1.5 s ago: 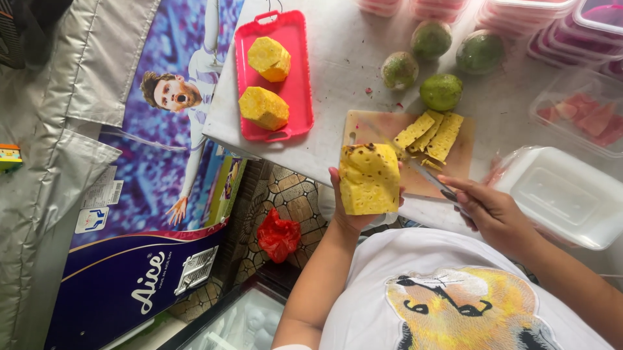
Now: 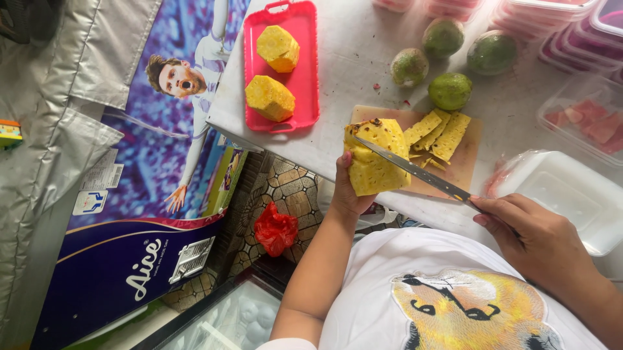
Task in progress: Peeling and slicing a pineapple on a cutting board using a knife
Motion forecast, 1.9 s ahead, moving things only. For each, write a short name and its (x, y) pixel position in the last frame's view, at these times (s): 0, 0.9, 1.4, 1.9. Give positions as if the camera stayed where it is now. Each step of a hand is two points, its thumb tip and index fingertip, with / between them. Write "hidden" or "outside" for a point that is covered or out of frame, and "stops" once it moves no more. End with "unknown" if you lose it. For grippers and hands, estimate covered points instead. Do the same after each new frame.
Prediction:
partly peeled pineapple: (377, 157) (392, 169) (382, 169) (396, 183)
large kitchen knife: (433, 181) (416, 172) (438, 173) (422, 167)
left hand: (349, 153)/(372, 135) (366, 159)/(389, 147) (354, 153)/(387, 144) (374, 164)/(404, 156)
right hand: (481, 221)/(473, 203) (460, 207)/(454, 192) (491, 200)/(478, 195) (469, 194)/(453, 187)

